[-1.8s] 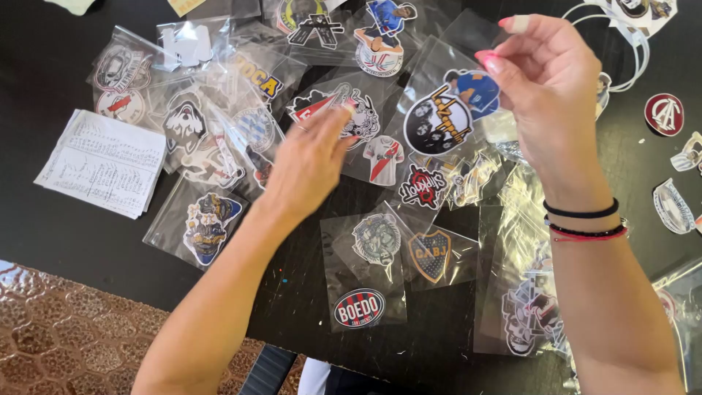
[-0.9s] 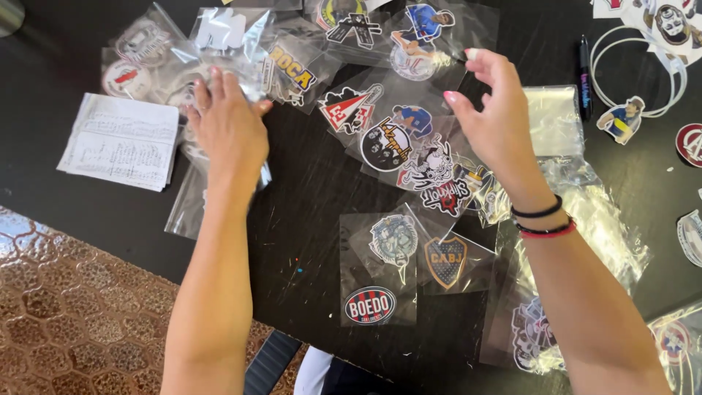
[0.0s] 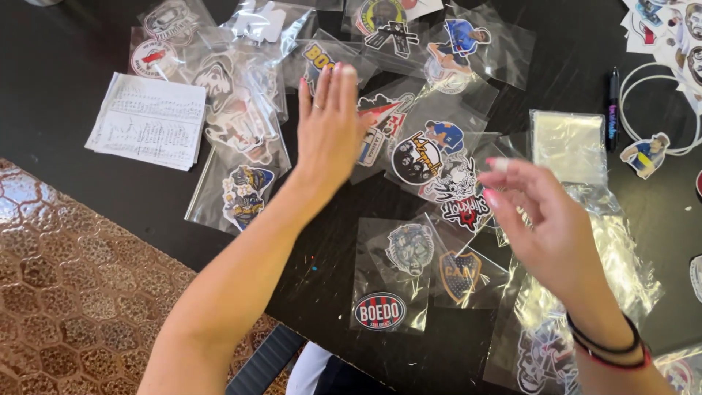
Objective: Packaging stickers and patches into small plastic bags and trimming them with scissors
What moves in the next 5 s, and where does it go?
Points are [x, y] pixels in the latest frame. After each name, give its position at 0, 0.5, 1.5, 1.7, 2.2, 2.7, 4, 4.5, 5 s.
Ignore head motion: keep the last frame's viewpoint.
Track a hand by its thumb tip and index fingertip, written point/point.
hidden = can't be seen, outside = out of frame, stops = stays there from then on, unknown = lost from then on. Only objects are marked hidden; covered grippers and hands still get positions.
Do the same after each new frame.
bagged Led Zeppelin sticker: [420, 156] [420, 156] [374, 103] [360, 100] stops
bagged oval BOEDO sticker: [380, 311] [380, 311] [390, 268] [433, 283] [433, 283] [433, 283] [453, 217] [428, 226] [402, 234]
bagged round grey sticker: [410, 248] [410, 248] [381, 223] [372, 213] [346, 180] stops
bagged full-length footballer sticker: hidden hidden [526, 218] [526, 218] [526, 218] [526, 218] [526, 218] [457, 185] [449, 230]
bagged white and red jersey sticker: hidden hidden [439, 176] [439, 174] [440, 171] [440, 171] [440, 171] [442, 159] [438, 161]
bagged Slipknot sticker: [465, 210] [465, 210] [459, 164] [458, 154] [456, 159] [456, 159] [456, 159] hidden hidden
bagged yellow BOCA sticker: [324, 64] [355, 81] [321, 63] stops
bagged Ruta 73 sticker: [371, 147] [376, 163] [309, 115] stops
left hand: [372, 115]/[350, 69] [372, 111]/[370, 85] [433, 192]/[439, 140] [467, 229]/[480, 172] [493, 341]/[496, 292] [504, 317]/[482, 250] [424, 200]/[453, 150] [448, 213]/[453, 159] [459, 239]/[462, 204]
right hand: [489, 200]/[490, 165] [511, 342]/[505, 328] [565, 389]/[609, 362] [499, 377]/[533, 344] outside/[622, 385] outside [527, 374]/[550, 353] stops

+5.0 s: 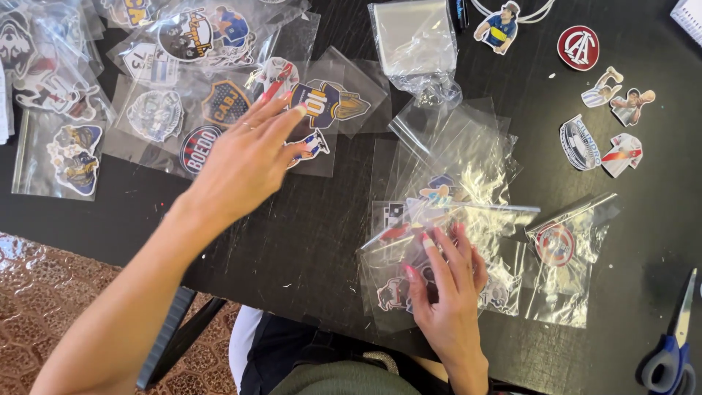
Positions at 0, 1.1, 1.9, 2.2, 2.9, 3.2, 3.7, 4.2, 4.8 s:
blue-handled scissors: [673, 342] hidden hidden hidden [498, 300] [499, 304] [494, 294] stops
bagged full-length footballer sticker: [307, 146] [306, 232] [304, 178] [321, 188] [346, 250] [345, 251] [344, 261] [347, 261] [349, 266]
left hand: [308, 150]/[306, 115] [298, 183]/[263, 161] [297, 160]/[305, 164] [336, 123]/[345, 132] [444, 178]/[428, 192] [445, 179]/[434, 191] [442, 195]/[432, 210] [450, 189]/[440, 206] [453, 200]/[442, 214]
right hand: [409, 270]/[423, 242] [635, 306]/[633, 315] unknown

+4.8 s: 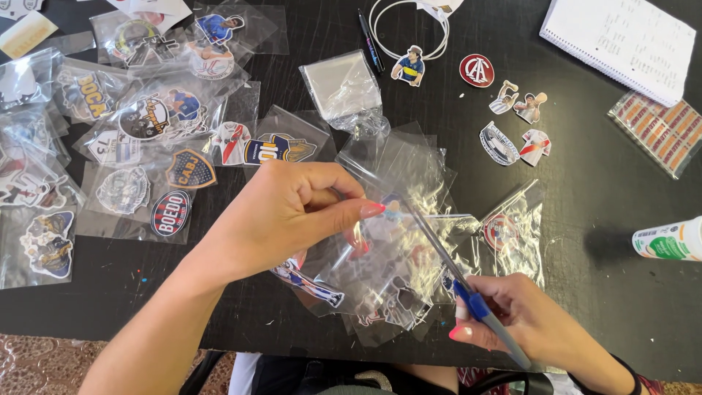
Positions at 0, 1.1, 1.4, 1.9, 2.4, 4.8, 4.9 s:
blue-handled scissors: [465, 291] [457, 294] [449, 291] [446, 280] [446, 277] [592, 338] [614, 340]
bagged full-length footballer sticker: [309, 283] [307, 295] [313, 302] [319, 309] [318, 310] [173, 237] [173, 237]
left hand: [373, 209]/[372, 223] [381, 222]/[366, 239] [391, 231]/[377, 248] [397, 243]/[381, 257] [397, 243]/[383, 256] [374, 257]/[358, 244] [360, 245]/[355, 254]
right hand: [448, 331]/[470, 330] [443, 338]/[451, 325] [429, 326]/[447, 319] [422, 312]/[443, 304] [425, 311]/[442, 306] [565, 360]/[565, 354] [574, 355]/[588, 356]

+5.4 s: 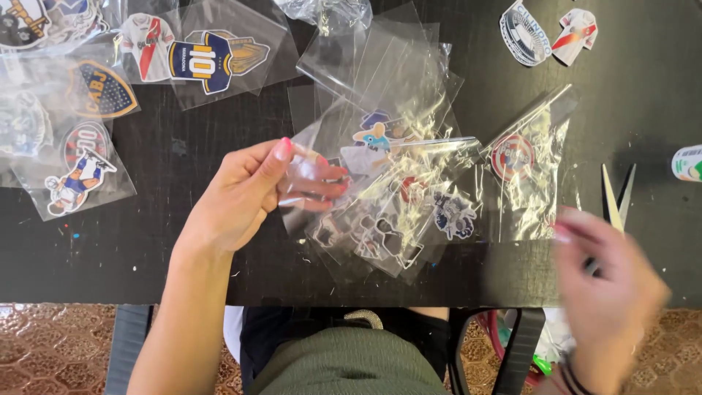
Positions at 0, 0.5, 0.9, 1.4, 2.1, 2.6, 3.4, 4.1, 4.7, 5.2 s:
bagged dark red and white figure sticker: [316, 187] [346, 173] [360, 123] [351, 190] [290, 275] [260, 283] hidden hidden hidden hidden
bagged black-suited man sticker: [395, 241] [395, 241] [395, 241] [395, 241] [395, 241] [383, 231] [343, 254] [346, 285] [312, 255] [173, 277]
left hand: [286, 145]/[324, 167] [336, 185]/[315, 115] [358, 177]/[362, 122] [352, 242]/[328, 141] [284, 220]/[300, 193] [239, 220]/[283, 232] [356, 241]/[362, 175] [359, 240]/[372, 210] [302, 208]/[324, 197] [124, 242]/[150, 232]
right hand: [557, 231]/[563, 214] [313, 121]/[335, 62] [396, 52]/[391, 43] [362, 126]/[356, 117] [418, 217]/[416, 181] [441, 210]/[421, 194] [399, 161]/[389, 156] [387, 193]/[412, 129] [425, 185]/[450, 126] [383, 245]/[350, 215]

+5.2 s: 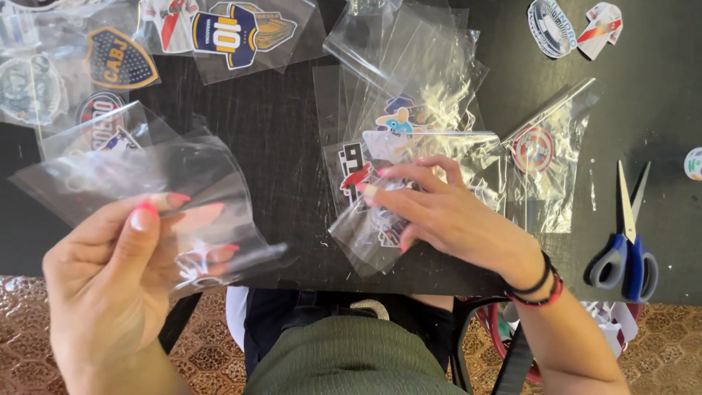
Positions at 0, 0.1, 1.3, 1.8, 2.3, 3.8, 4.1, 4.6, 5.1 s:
bagged black-suited man sticker: [195, 252] [203, 256] [371, 240] [365, 250] [381, 201] [392, 187] [323, 181] [324, 168] [314, 181]
bagged striped number 10 player sticker: [389, 228] [396, 228] [395, 242] [390, 261] [405, 207] [405, 225] [331, 231] [325, 225] [312, 212]
left hand: [149, 214]/[174, 206] [161, 206]/[188, 200] [352, 240]/[356, 176] [354, 208]/[352, 183] [364, 190]/[364, 152] [389, 192]/[382, 163] [330, 190]/[322, 168] [326, 190]/[329, 162] [326, 207]/[319, 168]
right hand: [401, 232]/[373, 200] [386, 199]/[371, 179] [369, 165]/[355, 143] [385, 173]/[382, 114] [406, 160]/[398, 103] [569, 133]/[615, 107] [505, 146]/[510, 118] [467, 179]/[466, 172] [460, 179]/[447, 166]

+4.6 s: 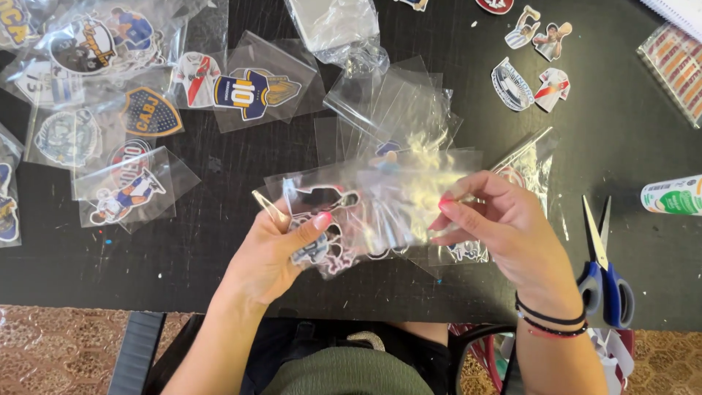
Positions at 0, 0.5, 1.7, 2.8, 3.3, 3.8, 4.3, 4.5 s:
bagged black-suited man sticker: [324, 197] [316, 207] [366, 216] [377, 221] [376, 219] [378, 207] [383, 210] [390, 220]
bagged striped number 10 player sticker: [322, 248] [312, 237] hidden hidden hidden hidden hidden hidden
left hand: [323, 220]/[326, 196] [323, 235]/[317, 201] [351, 137]/[384, 142] [352, 147]/[390, 148] [359, 148]/[383, 144] [362, 135]/[393, 127] [389, 138]/[423, 121] [386, 122]/[418, 127]
right hand: [445, 208]/[444, 203] [439, 208]/[427, 197] [448, 131]/[450, 109] [465, 156]/[485, 106] [466, 151]/[479, 121] [477, 148]/[489, 132] [504, 130]/[526, 93] [487, 133]/[515, 82]

